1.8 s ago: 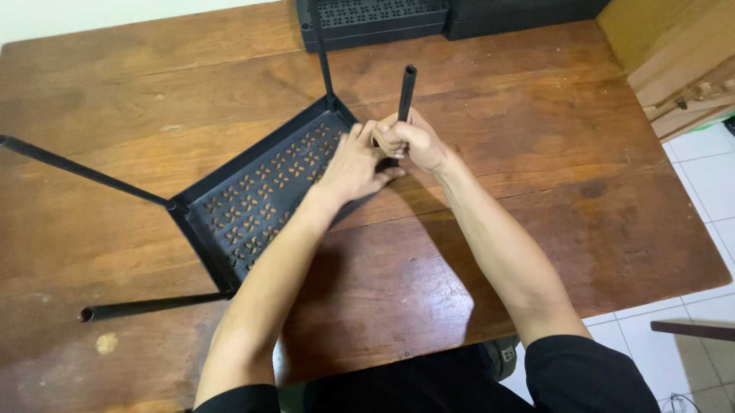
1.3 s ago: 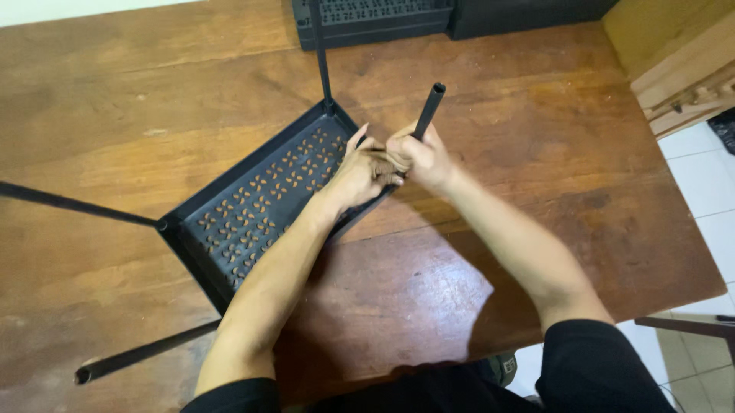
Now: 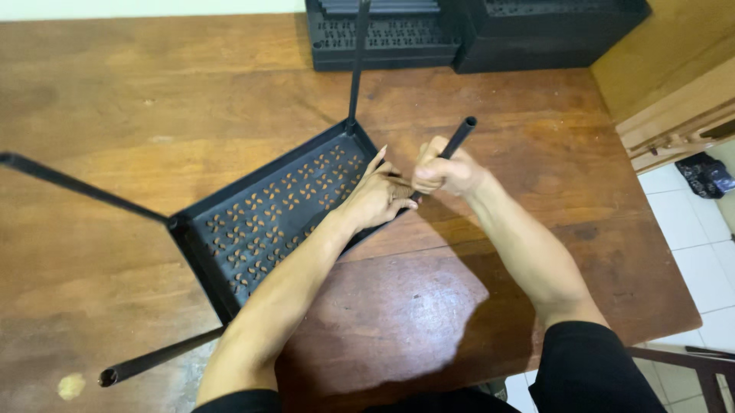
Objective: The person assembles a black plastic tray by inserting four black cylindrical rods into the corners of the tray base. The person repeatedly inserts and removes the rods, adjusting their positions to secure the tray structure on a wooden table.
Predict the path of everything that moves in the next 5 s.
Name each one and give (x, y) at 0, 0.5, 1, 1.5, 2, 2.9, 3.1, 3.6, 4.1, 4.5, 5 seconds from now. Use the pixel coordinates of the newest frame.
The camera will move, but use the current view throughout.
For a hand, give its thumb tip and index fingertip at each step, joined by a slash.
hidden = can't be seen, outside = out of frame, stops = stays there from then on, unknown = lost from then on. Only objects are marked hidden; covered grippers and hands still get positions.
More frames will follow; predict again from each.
black perforated plastic tray: (279, 215) (279, 214) (287, 174) (291, 179) (301, 169) (296, 184) (294, 177) (301, 170) (306, 172) (312, 171) (307, 183)
black cylindrical rod: (358, 60) (358, 60) (428, 131) (381, 226) (204, 260) (90, 191) stops
black cylindrical rod: (85, 189) (85, 189) (207, 77) (334, 96) (432, 110) (401, 255) (402, 260) (396, 251) (400, 267) (400, 265) (400, 280)
black cylindrical rod: (444, 158) (446, 176) (385, 261) (187, 277) (117, 212) (198, 135) (198, 135) (198, 135) (198, 135) (198, 135) (247, 162)
left hand: (413, 208)/(413, 202) (413, 223)/(416, 197) (341, 272)/(369, 253) (248, 264)/(200, 231) (262, 249)/(253, 245) (391, 267)/(378, 254) (385, 262)/(380, 251) (384, 265)/(381, 251) (382, 264)/(384, 252) (383, 266)/(381, 254) (384, 278)/(378, 261)
right hand: (421, 173)/(450, 181) (417, 155)/(431, 180) (442, 165)/(442, 150) (375, 216)/(362, 206) (420, 179)/(437, 171) (390, 247)/(415, 249) (393, 255)/(418, 253) (383, 245)/(410, 256) (383, 242)/(413, 253) (378, 240)/(408, 252) (398, 261)/(424, 254)

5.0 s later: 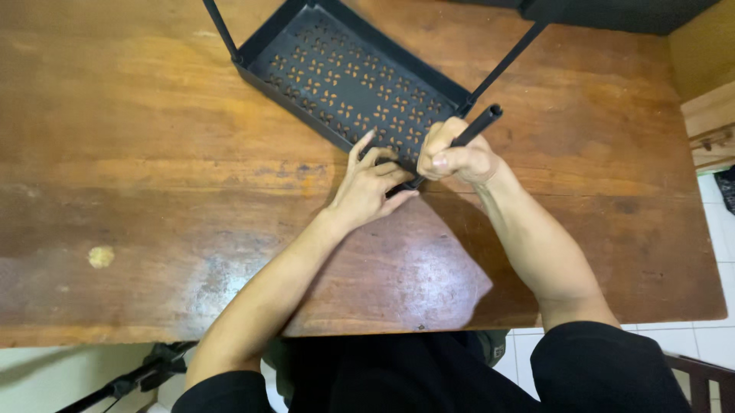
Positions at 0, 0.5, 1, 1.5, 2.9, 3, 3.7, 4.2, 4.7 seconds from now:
black perforated plastic tray: (354, 86) (341, 53) (320, 43) (340, 39) (326, 59) (317, 54) (385, 14) outside outside
black cylindrical rod: (218, 23) outside outside outside hidden hidden hidden hidden outside
black cylindrical rod: (456, 146) (512, 66) (500, 143) (498, 157) (450, 131) (447, 128) (550, 122) (624, 25) outside
black cylindrical rod: outside outside outside outside (437, 18) (434, 16) outside (491, 14) (516, 40)
left hand: (414, 197)/(410, 180) (415, 152)/(397, 137) (400, 184)/(372, 168) (408, 190)/(383, 180) (371, 217)/(385, 198) (371, 207)/(377, 186) (406, 145)/(409, 105) (423, 48)/(432, 17) (484, 21)/outside
right hand: (441, 162)/(464, 167) (561, 16)/(531, 50) (441, 172)/(454, 143) (426, 179)/(455, 164) (428, 195)/(420, 174) (434, 190)/(422, 170) (513, 133)/(531, 105) (517, 19)/(524, 20) outside

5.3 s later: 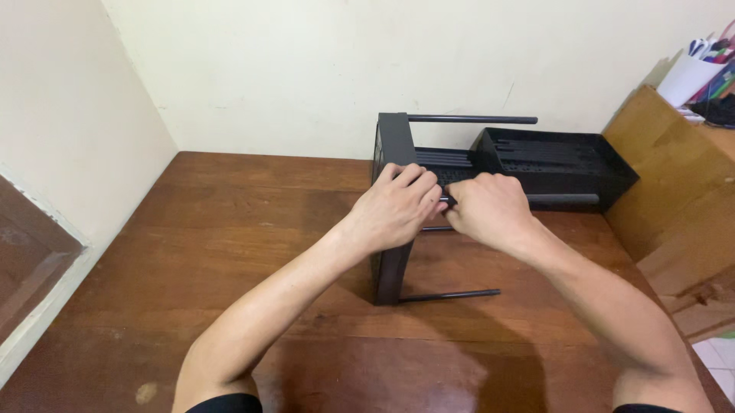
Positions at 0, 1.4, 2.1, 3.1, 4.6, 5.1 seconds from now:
black perforated plastic tray: (393, 206) (336, 210) (349, 207) (342, 209) (326, 208) (323, 216)
black cylindrical rod: (473, 118) (393, 278) (362, 282) (378, 286) (368, 282) (380, 300)
black cylindrical rod: (519, 200) (219, 219) (248, 172) (237, 188) (210, 200) (197, 227)
black cylindrical rod: (436, 228) (389, 324) (347, 330) (344, 350) (355, 328) (364, 336)
left hand: (441, 209)/(426, 202) (397, 226)/(409, 208) (397, 254)/(389, 269) (408, 254)/(397, 259) (395, 234)/(383, 241) (398, 221)/(398, 246)
right hand: (450, 211)/(462, 209) (429, 244)/(427, 208) (393, 251)/(394, 245) (390, 239)/(398, 240) (377, 221)/(392, 207) (399, 213)/(401, 206)

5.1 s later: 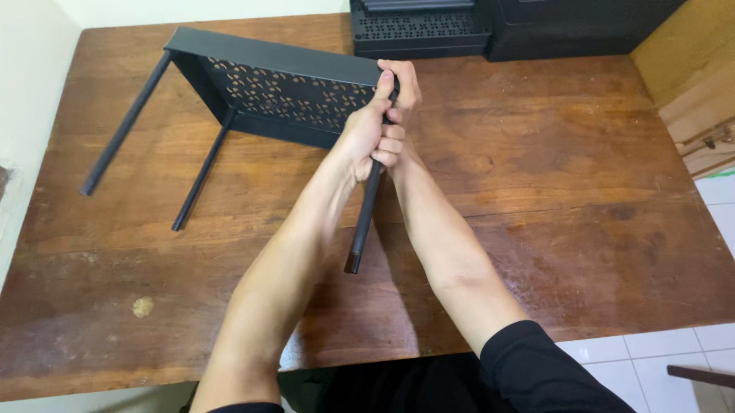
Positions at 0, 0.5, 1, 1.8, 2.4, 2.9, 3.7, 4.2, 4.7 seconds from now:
black perforated plastic tray: (285, 89) (282, 89) (267, 109) (284, 76) (280, 62) (278, 58) (315, 77) (315, 72) (349, 82)
black cylindrical rod: (372, 186) (374, 181) (389, 185) (375, 144) (583, 25) outside hidden hidden hidden
black cylindrical rod: (126, 124) (129, 121) (120, 178) (128, 88) (128, 88) (128, 88) (128, 88) (189, 121) (320, 175)
black cylindrical rod: (358, 225) (369, 233) (381, 240) (363, 197) (363, 197) (363, 197) (363, 197) (418, 164) (434, 109)
left hand: (384, 86)/(388, 120) (386, 108)/(396, 127) (378, 111)/(393, 130) (372, 120)/(373, 106) (407, 76)/(394, 47) (386, 80)/(379, 52) (283, 76)/(279, 43) (195, 166)/(176, 137) (271, 133)/(291, 93)
right hand: (385, 74)/(387, 64) (385, 72)/(380, 64) (375, 71)/(368, 66) (414, 107)/(404, 98) (590, 29)/(582, 21) outside (408, 127)/(423, 81) (410, 99)/(414, 79) (395, 146)/(391, 137)

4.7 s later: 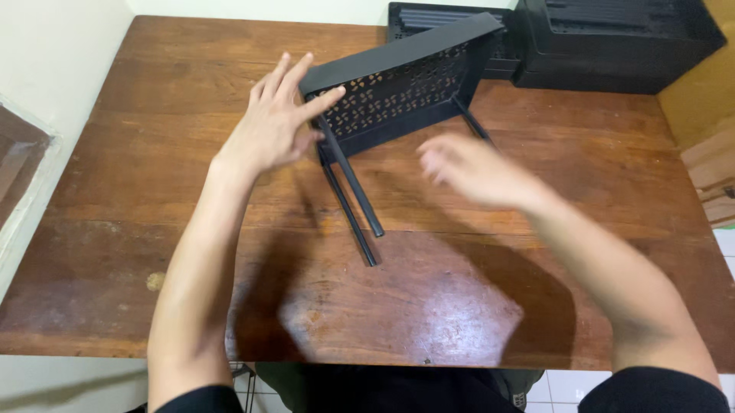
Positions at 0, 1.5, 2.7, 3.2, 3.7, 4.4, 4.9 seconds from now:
black perforated plastic tray: (396, 89) (354, 115) (367, 133) (378, 134) (384, 140) (399, 144) (415, 149)
black cylindrical rod: (350, 176) (489, 203) (520, 110) (510, 113) (506, 107) (506, 111) (501, 128)
black cylindrical rod: (474, 124) (403, 85) (381, 80) (407, 82) (412, 89) (424, 99) (441, 101)
left hand: (312, 130)/(339, 94) (428, 229)/(408, 222) (499, 167)/(482, 166) (503, 169)/(485, 168) (509, 171)/(491, 171) (510, 169)/(491, 172) (493, 176)/(469, 180)
right hand: (429, 155)/(423, 147) (439, 228)/(465, 214) (545, 82)/(529, 92) (536, 74)/(536, 89) (541, 66)/(531, 84) (541, 66)/(538, 84) (531, 131)/(530, 109)

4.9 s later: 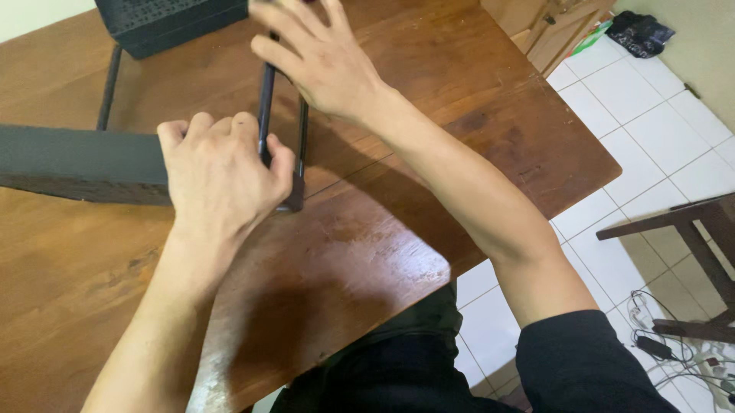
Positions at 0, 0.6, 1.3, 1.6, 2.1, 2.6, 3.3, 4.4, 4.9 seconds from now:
black perforated plastic tray: (103, 166) (132, 118) (110, 108) (110, 119) (117, 122) (119, 130) (141, 137) (154, 144) (160, 139)
black cylindrical rod: (270, 75) (321, 140) (343, 161) (346, 170) (359, 162) (357, 159) (350, 81) (351, 51) (345, 43)
black cylindrical rod: (110, 86) (207, 35) (168, 50) (157, 47) (146, 44) (148, 47) (109, 51) (92, 50) (95, 42)
left hand: (270, 138)/(248, 155) (224, 223)/(203, 210) (244, 236)/(227, 228) (248, 237)/(232, 229) (264, 227)/(249, 219) (263, 228)/(247, 225) (309, 152)/(292, 159) (321, 143)/(308, 144) (320, 139)/(312, 143)
right hand: (293, 64)/(266, 41) (282, 193)/(245, 168) (286, 214)/(310, 188) (302, 229)/(317, 211) (325, 209)/(334, 193) (322, 206)/(323, 191) (383, 45)/(356, 37) outside/(357, 5) outside

